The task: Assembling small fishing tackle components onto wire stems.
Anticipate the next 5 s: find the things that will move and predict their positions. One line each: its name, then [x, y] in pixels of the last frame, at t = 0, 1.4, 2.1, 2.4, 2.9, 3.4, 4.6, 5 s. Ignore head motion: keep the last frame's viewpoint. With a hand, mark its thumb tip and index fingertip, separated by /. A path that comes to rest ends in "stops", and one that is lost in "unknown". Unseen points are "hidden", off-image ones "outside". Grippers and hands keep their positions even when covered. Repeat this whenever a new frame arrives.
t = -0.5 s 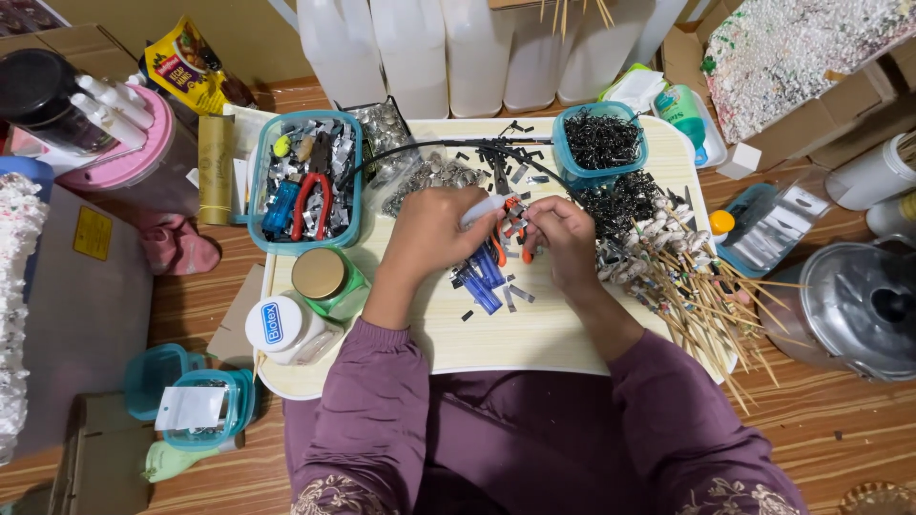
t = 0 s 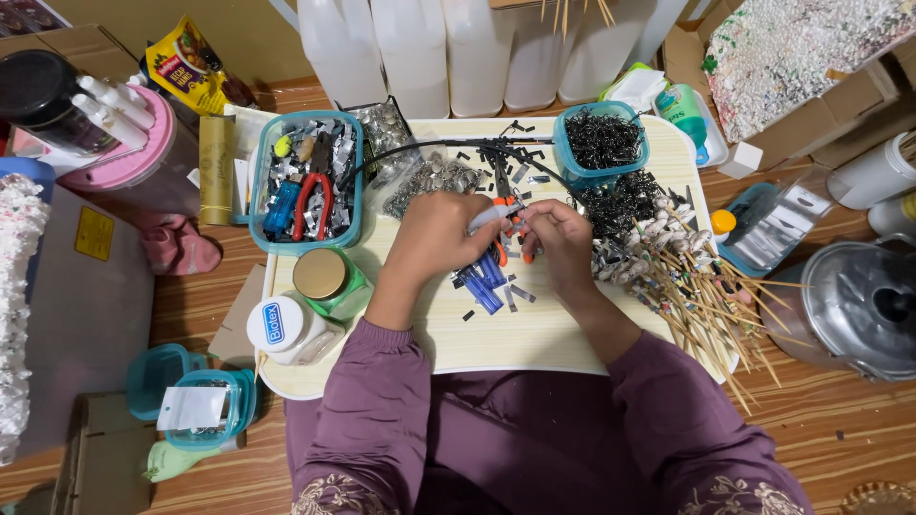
small translucent glue bottle: [490, 216] [488, 216] [470, 195] [470, 203] [470, 203] hidden hidden hidden
left hand: [497, 228]/[492, 219] [499, 227]/[490, 219] [480, 206]/[471, 198] [475, 215]/[463, 206] [485, 214]/[466, 193] [505, 221]/[507, 212] [506, 208]/[503, 212] [508, 212]/[503, 217]

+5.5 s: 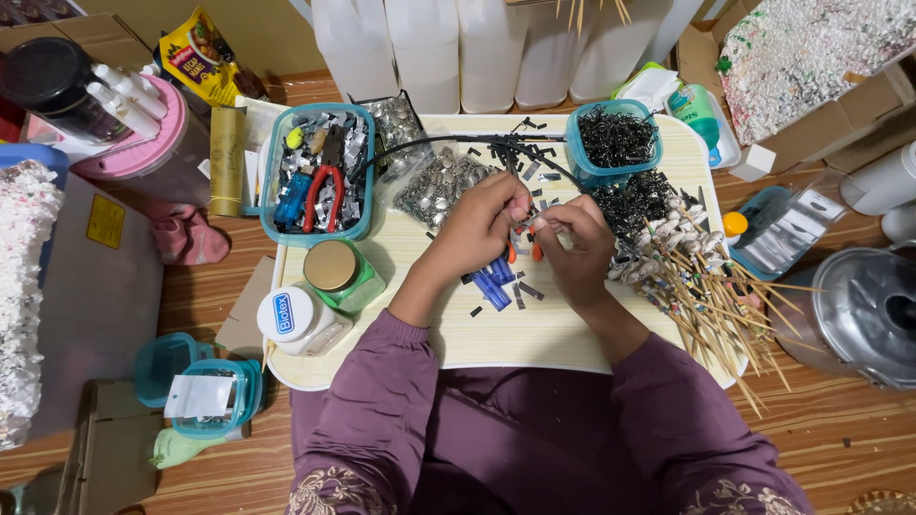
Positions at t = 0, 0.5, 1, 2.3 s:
right hand: [540, 218]/[539, 218] [540, 216]/[544, 214] [551, 204]/[544, 178] [536, 219]/[535, 212]

